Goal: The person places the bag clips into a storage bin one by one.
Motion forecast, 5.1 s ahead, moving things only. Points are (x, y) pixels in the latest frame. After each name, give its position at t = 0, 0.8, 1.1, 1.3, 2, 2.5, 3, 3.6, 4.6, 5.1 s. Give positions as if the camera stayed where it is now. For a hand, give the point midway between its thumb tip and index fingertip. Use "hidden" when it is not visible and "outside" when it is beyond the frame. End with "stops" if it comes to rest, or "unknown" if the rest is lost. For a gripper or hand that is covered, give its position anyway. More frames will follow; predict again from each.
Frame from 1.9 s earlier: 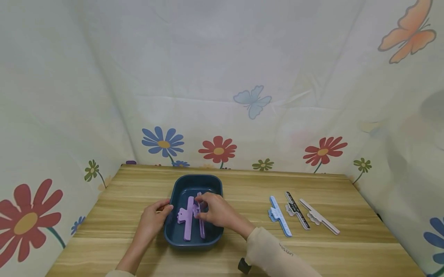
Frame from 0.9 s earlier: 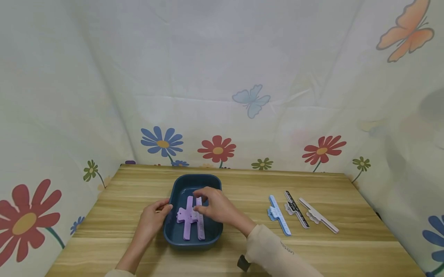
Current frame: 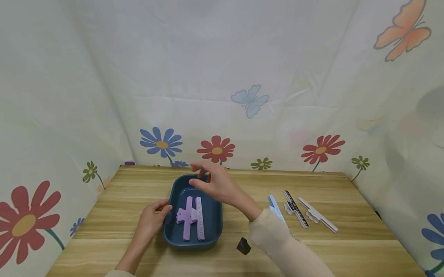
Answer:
right hand: (187, 173) (198, 167) (211, 165) (223, 163) (253, 162) (268, 165) (278, 166) (279, 171) (270, 195) (266, 203)

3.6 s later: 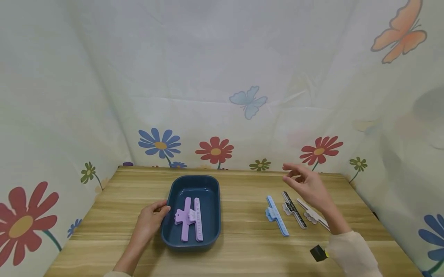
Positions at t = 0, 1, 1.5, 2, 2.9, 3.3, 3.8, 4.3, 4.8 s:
blue bag clip: (277, 215) (277, 215) (277, 215) (277, 214) (278, 214) (277, 214) (273, 213) (272, 206) (273, 200)
right hand: (277, 171) (268, 196) (265, 204) (264, 210) (263, 210) (263, 210) (263, 205) (262, 197) (265, 190)

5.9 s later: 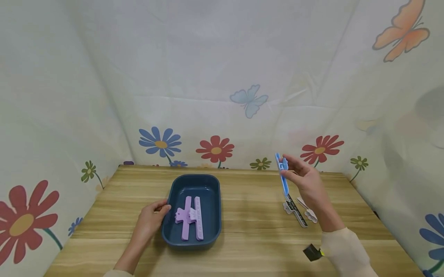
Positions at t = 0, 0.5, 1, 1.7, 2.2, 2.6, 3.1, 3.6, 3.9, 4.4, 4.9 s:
blue bag clip: (282, 172) (279, 171) (264, 171) (240, 172) (225, 172) (217, 174) (213, 175) (213, 180) (214, 186) (213, 195) (213, 201)
right hand: (276, 162) (273, 162) (258, 161) (234, 163) (219, 164) (212, 165) (208, 165) (207, 170) (208, 176) (207, 186) (207, 191)

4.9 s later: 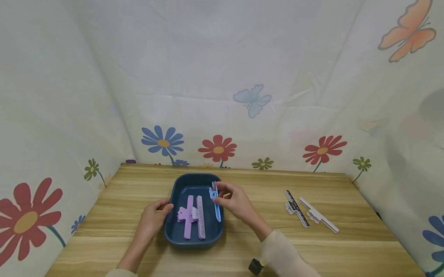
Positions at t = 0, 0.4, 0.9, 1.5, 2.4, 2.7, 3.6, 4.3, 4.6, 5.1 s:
blue bag clip: (215, 200) (216, 203) (206, 211) stops
right hand: (209, 190) (209, 194) (210, 195) (211, 194) (220, 186) (224, 185) (244, 181) (264, 180) (272, 182) (290, 184)

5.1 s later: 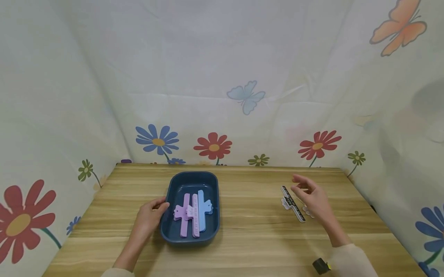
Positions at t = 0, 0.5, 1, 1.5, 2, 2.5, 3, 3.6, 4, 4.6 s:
right hand: (285, 180) (301, 184) (308, 188) (309, 195) (307, 201) (304, 204) (301, 209) stops

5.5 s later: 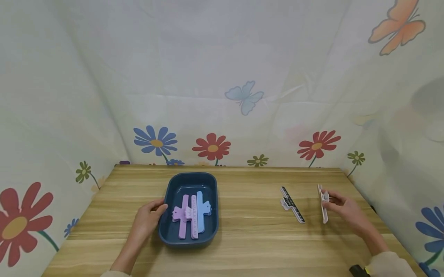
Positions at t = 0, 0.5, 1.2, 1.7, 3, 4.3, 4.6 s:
white bag clip: (323, 202) (330, 188) (335, 179) (332, 177) (303, 176) (263, 173) (254, 173)
right hand: (315, 195) (322, 182) (327, 173) (324, 172) (295, 171) (255, 168) (246, 169)

